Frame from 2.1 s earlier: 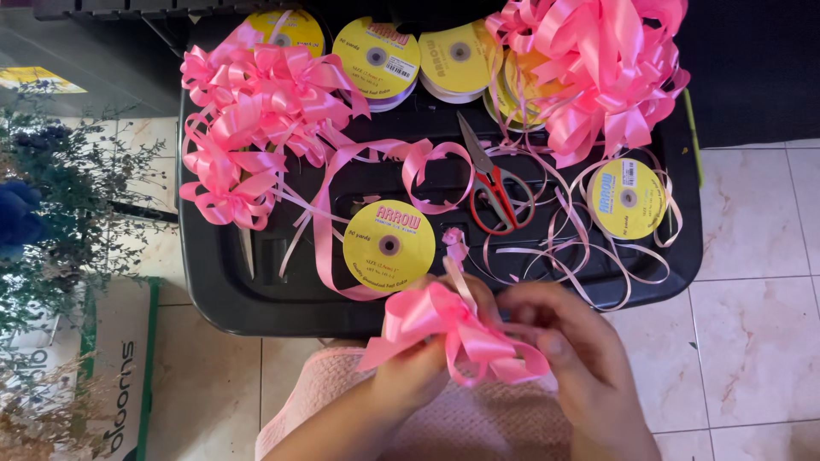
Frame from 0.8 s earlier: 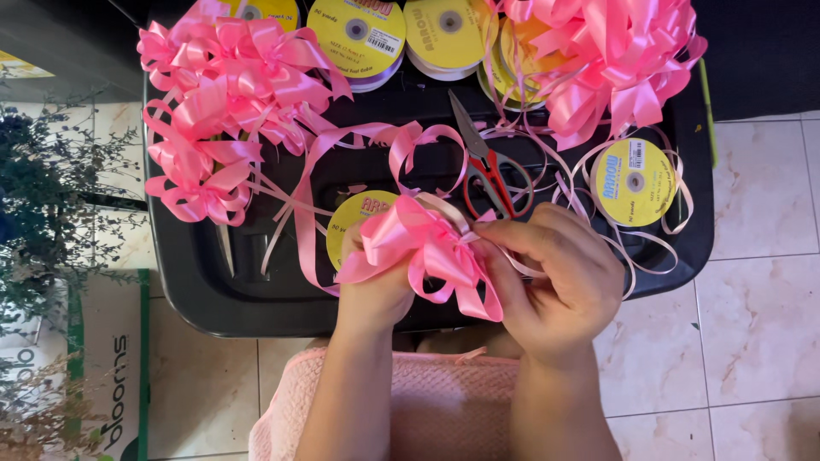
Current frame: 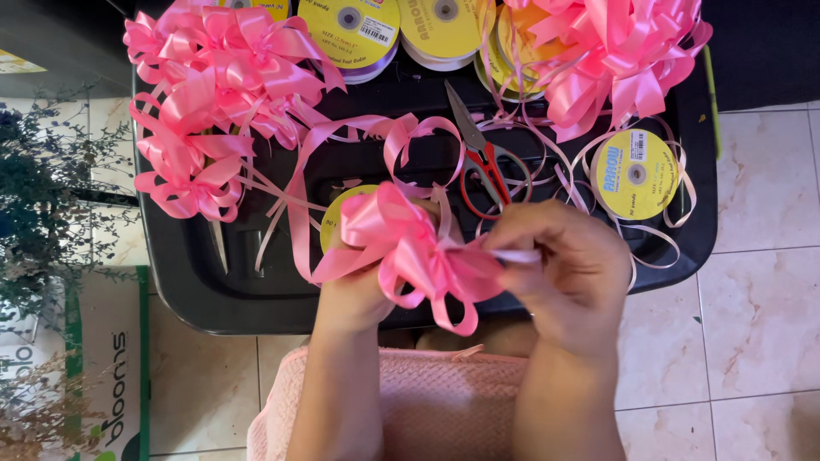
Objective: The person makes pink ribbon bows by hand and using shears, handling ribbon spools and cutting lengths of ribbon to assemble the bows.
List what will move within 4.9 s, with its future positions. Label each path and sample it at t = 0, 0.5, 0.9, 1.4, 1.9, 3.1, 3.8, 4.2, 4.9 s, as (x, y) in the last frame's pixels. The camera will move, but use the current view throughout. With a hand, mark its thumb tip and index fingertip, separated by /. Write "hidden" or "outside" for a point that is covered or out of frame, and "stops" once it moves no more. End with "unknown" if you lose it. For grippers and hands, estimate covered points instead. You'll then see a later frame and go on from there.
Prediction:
pink ribbon bow with thin tie: (413, 250) (425, 290) (436, 283) (441, 288) (452, 285) (448, 274) (434, 254) (443, 211) (376, 220)
left hand: (427, 248)/(410, 252) (432, 291)/(432, 281) (442, 284)/(441, 283) (449, 295)/(459, 295) (450, 295)/(451, 297) (453, 302)/(473, 284) (449, 266)/(453, 235) (353, 231)/(342, 152) (365, 203)/(358, 201)
right hand: (507, 272)/(495, 248) (491, 260)/(471, 255) (508, 232)/(493, 240) (506, 224)/(496, 227) (513, 218)/(505, 220) (509, 191)/(505, 193) (484, 252)/(483, 255) (486, 213)/(482, 215) (397, 217)/(379, 211)

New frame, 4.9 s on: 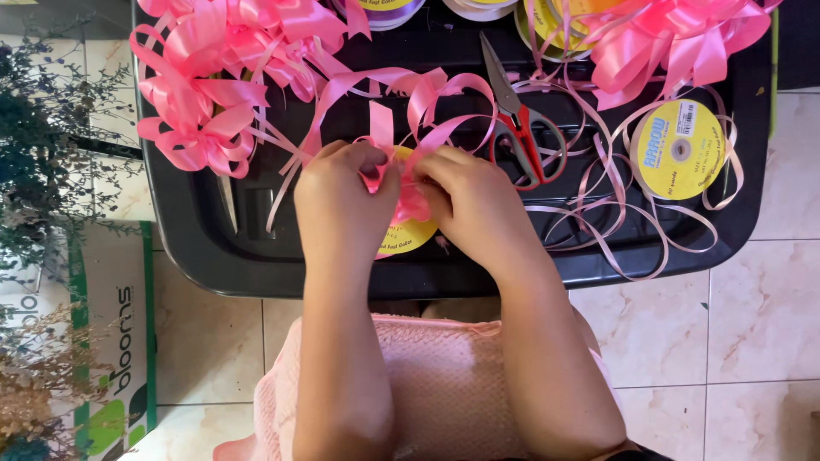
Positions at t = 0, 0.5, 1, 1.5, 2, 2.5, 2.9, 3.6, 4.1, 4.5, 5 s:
pink ribbon bow with thin tie: (402, 190) (444, 172) (449, 177) (444, 163) (441, 162) (454, 181) (436, 178) (435, 164) (414, 157) (435, 226) (445, 235)
left hand: (392, 170)/(385, 168) (417, 142)/(423, 144) (416, 145)/(434, 149) (404, 148)/(413, 133) (394, 127)/(401, 112) (381, 133)/(375, 120) (350, 133)/(340, 131) (372, 128)/(359, 115) (232, 140)/(212, 117) (336, 152)/(277, 115) (422, 227)/(397, 247)
right hand: (425, 188)/(407, 180) (479, 161)/(461, 161) (473, 158)/(459, 162) (482, 157)/(474, 165) (485, 154)/(493, 173) (487, 146)/(547, 175) (496, 152)/(534, 183) (496, 133)/(544, 174) (502, 142)/(521, 169) (498, 158)/(502, 144) (491, 211)/(508, 181)

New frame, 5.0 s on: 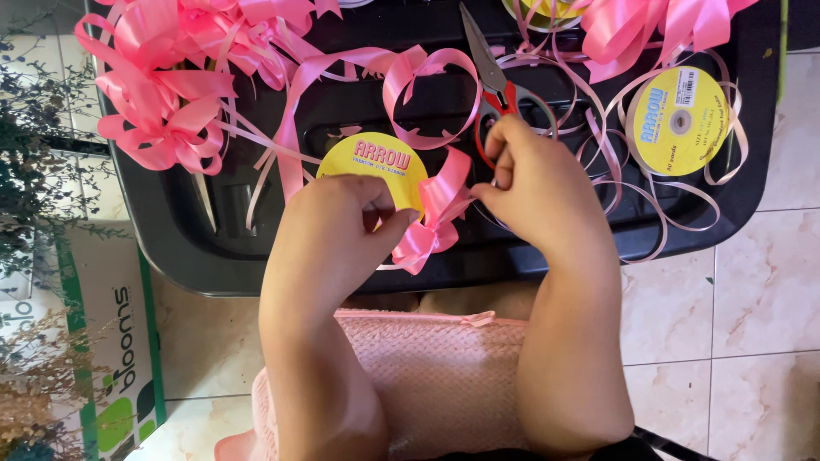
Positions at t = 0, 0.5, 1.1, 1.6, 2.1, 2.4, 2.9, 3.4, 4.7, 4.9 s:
pink ribbon bow with thin tie: (429, 224) (428, 198) (435, 151) (434, 146) (432, 136) (430, 157) (433, 177) (436, 179) (440, 181) (452, 183)
left hand: (404, 217)/(377, 241) (412, 249)/(419, 244) (394, 163)/(394, 168) (381, 143)/(379, 162) (370, 131)/(367, 158) (384, 122)/(396, 176) (403, 146)/(411, 95) (432, 157)/(418, 62) (430, 168)/(428, 114) (447, 175)/(426, 115)
right hand: (479, 196)/(495, 164) (464, 207)/(459, 209) (479, 166)/(490, 115) (504, 133)/(495, 153) (503, 131)/(493, 146) (490, 127)/(490, 137) (444, 165)/(449, 159) (458, 139)/(432, 139) (448, 163)/(444, 158) (452, 155)/(448, 153)

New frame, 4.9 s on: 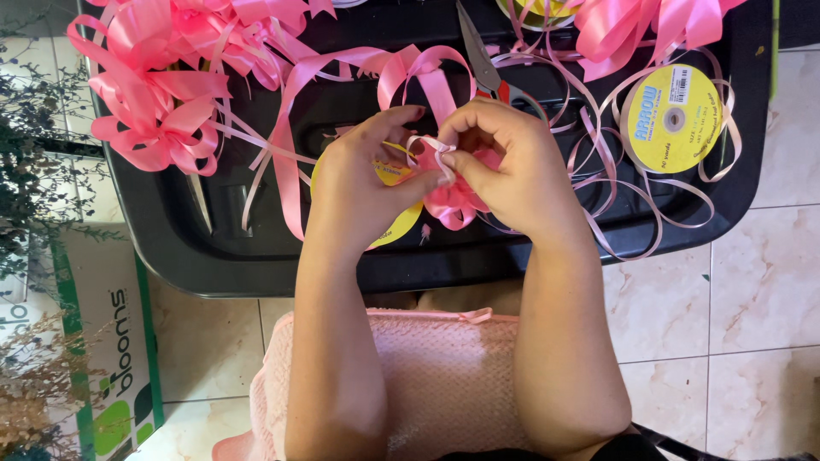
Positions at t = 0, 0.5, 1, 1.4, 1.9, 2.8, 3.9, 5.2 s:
pink ribbon bow with thin tie: (447, 182) (434, 167) (432, 170) (427, 163) (421, 161) (411, 153) (468, 168) (436, 128)
left hand: (442, 173)/(421, 114) (397, 111)/(426, 99) (378, 100)/(417, 119) (391, 112)/(412, 105) (371, 113)/(385, 106) (334, 123)/(300, 61) (453, 178)/(427, 189) (446, 139)/(434, 120)
right hand: (447, 154)/(443, 152) (453, 153)/(447, 143) (485, 197)/(448, 189) (491, 211)/(471, 222) (501, 223)/(480, 235) (445, 184)/(428, 169) (488, 126)/(472, 114) (471, 107)/(473, 105)

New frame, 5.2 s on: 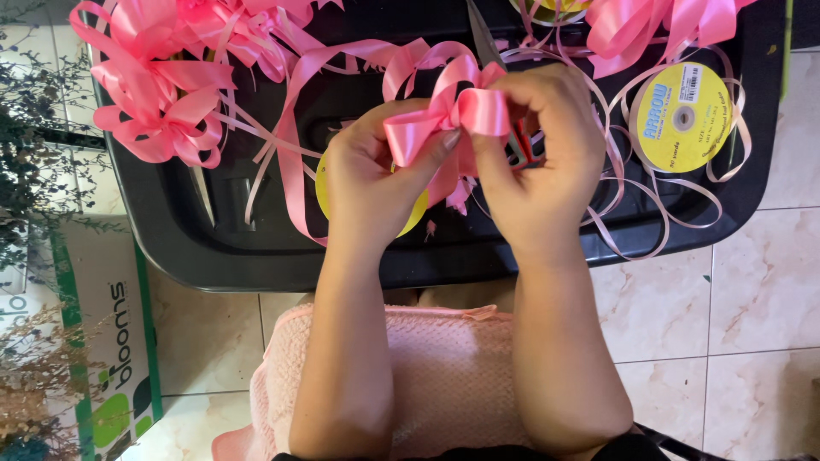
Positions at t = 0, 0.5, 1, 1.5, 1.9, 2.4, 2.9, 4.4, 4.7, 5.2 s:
pink ribbon bow with thin tie: (446, 122) (428, 102) (450, 112) (425, 108) (468, 143) (480, 162) (413, 102) (459, 183) (487, 177) (449, 164)
left hand: (455, 133)/(443, 114) (416, 115)/(415, 119) (445, 124)/(438, 111) (410, 124)/(422, 107) (451, 143)/(458, 123) (466, 171)/(465, 165) (400, 108)/(395, 102) (461, 144)/(466, 149) (476, 154)/(471, 164) (449, 166)/(462, 161)
right hand: (483, 101)/(485, 99) (446, 133)/(441, 160) (452, 132)/(465, 140) (403, 167)/(425, 159) (529, 146)/(497, 101) (549, 95)/(502, 131) (448, 174)/(435, 129) (479, 159)/(530, 95) (487, 143)/(532, 96) (472, 166)/(516, 95)

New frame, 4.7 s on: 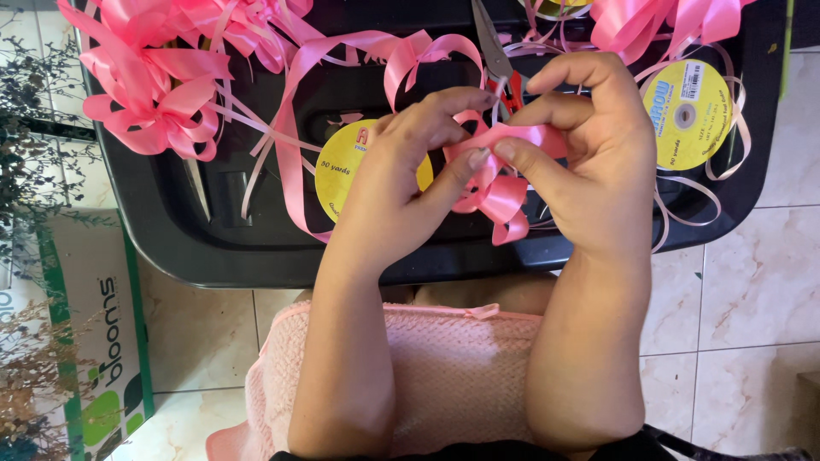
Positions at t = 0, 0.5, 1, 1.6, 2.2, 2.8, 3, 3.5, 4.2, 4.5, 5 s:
pink ribbon bow with thin tie: (493, 173) (456, 159) (448, 141) (440, 134) (446, 143) stops
left hand: (483, 149)/(477, 159) (455, 161)/(470, 156) (436, 174)/(466, 176) (461, 169)/(462, 149) (487, 172)/(482, 129) (454, 160)/(475, 163) (456, 162)/(475, 162) (475, 171)/(468, 150) (475, 155)/(469, 142) (468, 148)/(472, 153) (455, 156)/(472, 161)
right hand: (493, 138)/(541, 90) (478, 162)/(525, 89) (488, 155)/(527, 83) (501, 146)/(527, 81) (497, 145)/(528, 80) (500, 143)/(534, 80) (498, 140)/(531, 80) (500, 145)/(533, 79) (497, 144)/(529, 80) (493, 151)/(536, 77) (496, 140)/(535, 77)

